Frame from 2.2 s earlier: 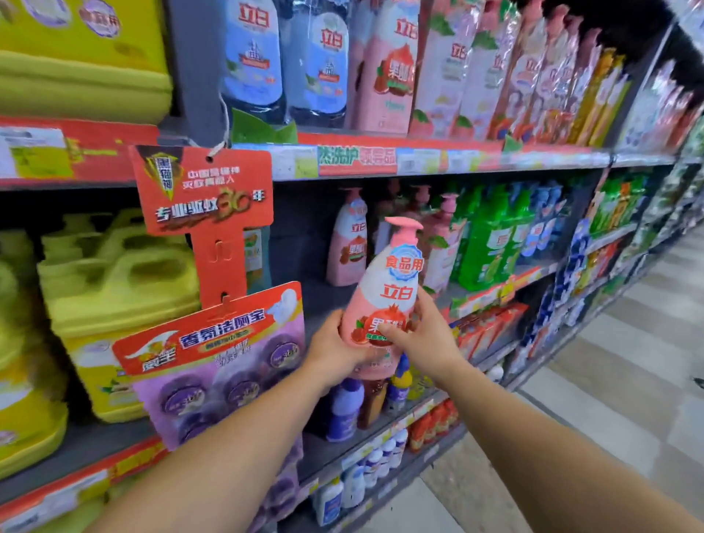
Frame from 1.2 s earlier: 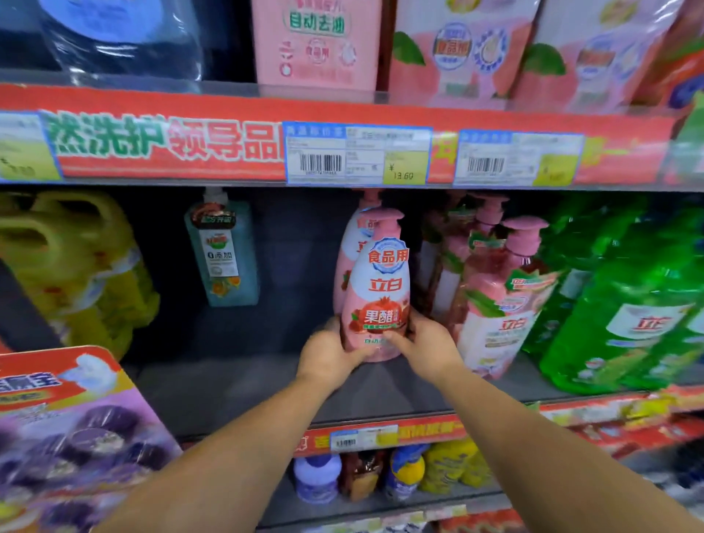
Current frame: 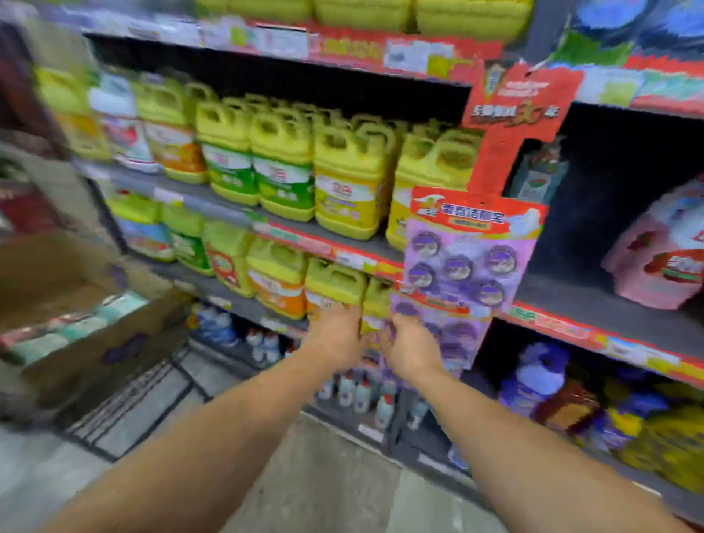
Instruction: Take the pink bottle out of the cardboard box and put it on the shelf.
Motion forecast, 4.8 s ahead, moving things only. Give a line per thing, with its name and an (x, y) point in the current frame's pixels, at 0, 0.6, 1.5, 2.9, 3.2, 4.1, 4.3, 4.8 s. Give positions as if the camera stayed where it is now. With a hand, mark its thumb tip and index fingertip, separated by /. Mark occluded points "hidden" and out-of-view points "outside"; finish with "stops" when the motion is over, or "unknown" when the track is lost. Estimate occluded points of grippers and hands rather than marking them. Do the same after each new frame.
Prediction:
pink pump bottle: hidden (50, 326) (50, 326) (47, 286) (53, 265) (310, 350) (454, 367) outside
left hand: (373, 334)/(360, 320) outside (27, 302)/(28, 292) (17, 303)/(34, 299) (19, 291)/(45, 283) (268, 408)/(333, 352) (410, 429)/(444, 374) (670, 350)/(645, 313)
right hand: (382, 332)/(382, 325) (4, 343)/(26, 328) (53, 289)/(75, 280) (46, 291)/(71, 291) (47, 271)/(84, 266) (297, 369)/(382, 349) (429, 380)/(541, 362) (664, 314)/outside

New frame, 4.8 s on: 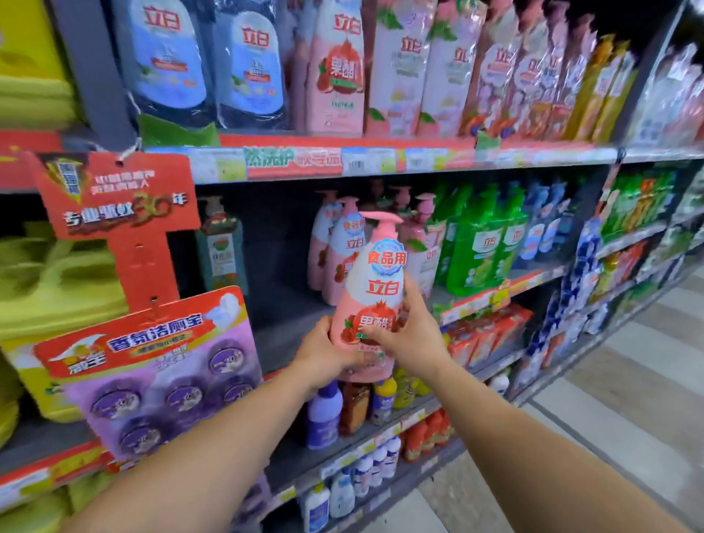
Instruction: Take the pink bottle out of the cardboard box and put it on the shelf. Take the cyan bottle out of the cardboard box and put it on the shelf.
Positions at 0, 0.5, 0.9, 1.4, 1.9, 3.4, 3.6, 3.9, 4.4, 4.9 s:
pink pump bottle: (371, 301) (368, 265) (365, 272) (362, 268) (369, 265) stops
left hand: (382, 358)/(352, 330) (385, 305)/(356, 293) (380, 307)/(346, 291) (376, 307)/(344, 292) (288, 386)/(259, 368) unknown
right hand: (363, 332)/(393, 273) (371, 291)/(380, 245) (378, 307)/(375, 279) (378, 304)/(374, 285) (301, 380)/(292, 348) unknown

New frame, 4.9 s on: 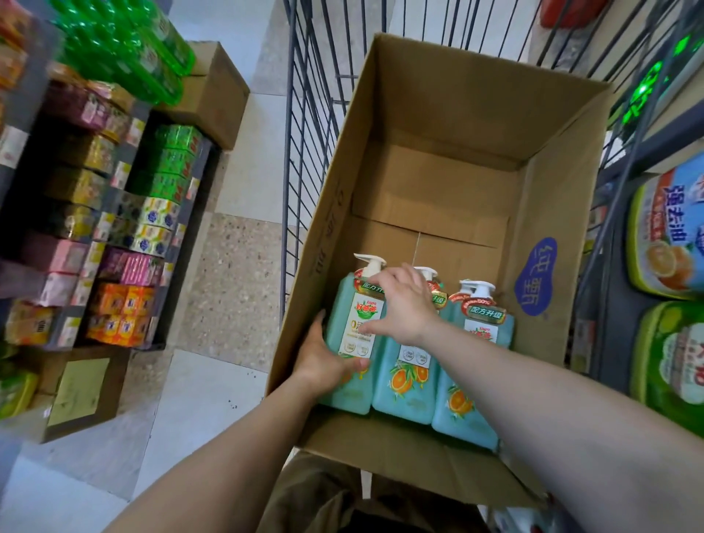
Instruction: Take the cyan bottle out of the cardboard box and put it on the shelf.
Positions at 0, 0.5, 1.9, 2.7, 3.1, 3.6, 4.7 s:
left hand: (370, 365)/(324, 311) (373, 371)/(343, 323) unknown
right hand: (357, 324)/(370, 275) (361, 325)/(399, 269) unknown

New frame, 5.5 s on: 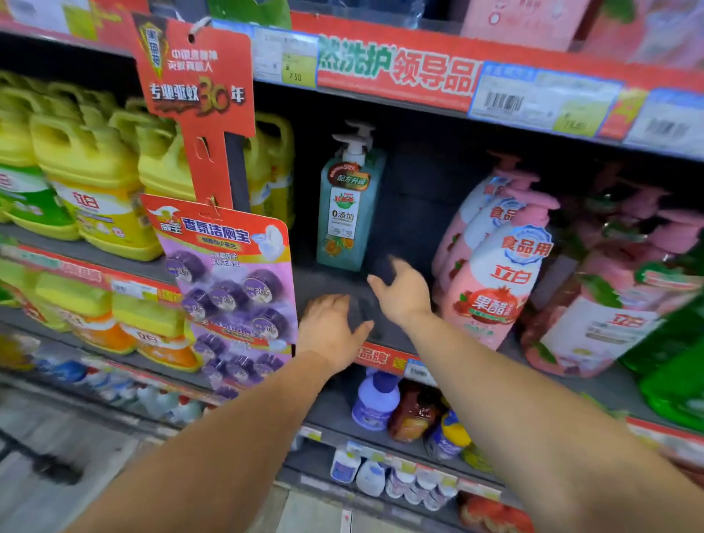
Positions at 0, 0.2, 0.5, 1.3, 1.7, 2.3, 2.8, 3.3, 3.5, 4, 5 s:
cyan pump bottle: hidden hidden outside outside outside outside outside outside outside (10, 386) (407, 272)
left hand: (370, 319)/(347, 297) (341, 371)/(334, 339) (66, 458)/(55, 420) outside outside outside outside outside outside outside/(25, 298) (389, 289)/(385, 239)
right hand: (372, 276)/(394, 257) (354, 327)/(378, 301) (97, 441)/(133, 404) outside outside outside outside outside outside outside (378, 312)/(420, 275)

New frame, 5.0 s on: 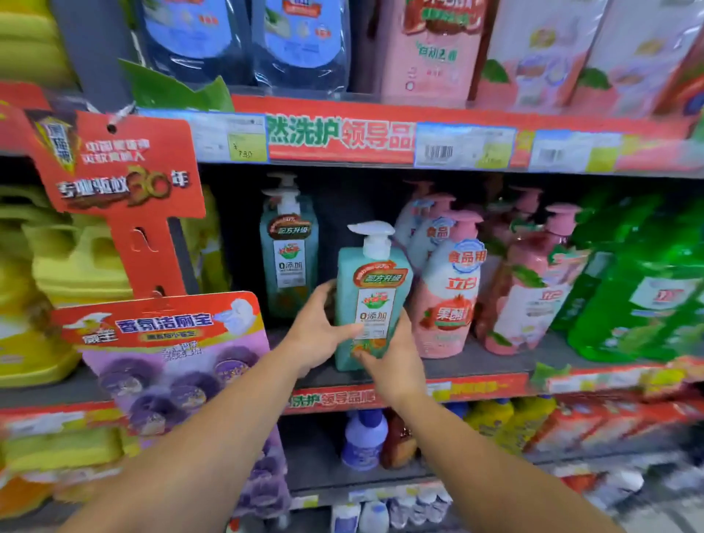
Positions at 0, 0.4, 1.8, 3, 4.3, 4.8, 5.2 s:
cyan pump bottle: (372, 306) (361, 288) (350, 258) hidden hidden hidden hidden
left hand: (362, 328)/(342, 280) (349, 312)/(338, 289) (350, 352)/(322, 331) unknown
right hand: (355, 352)/(384, 305) (353, 336)/(381, 295) (352, 307)/(363, 285) unknown

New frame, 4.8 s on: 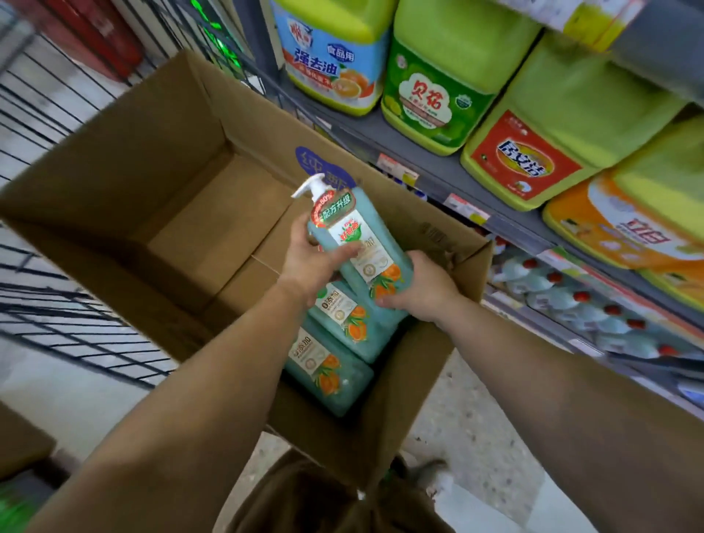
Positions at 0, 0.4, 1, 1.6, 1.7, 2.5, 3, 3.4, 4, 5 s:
cyan pump bottle: (361, 247) outside hidden hidden hidden outside outside outside outside hidden
left hand: (360, 249)/(324, 218) outside unknown
right hand: (374, 301)/(395, 260) (625, 432)/(699, 329) outside outside outside outside outside outside outside outside

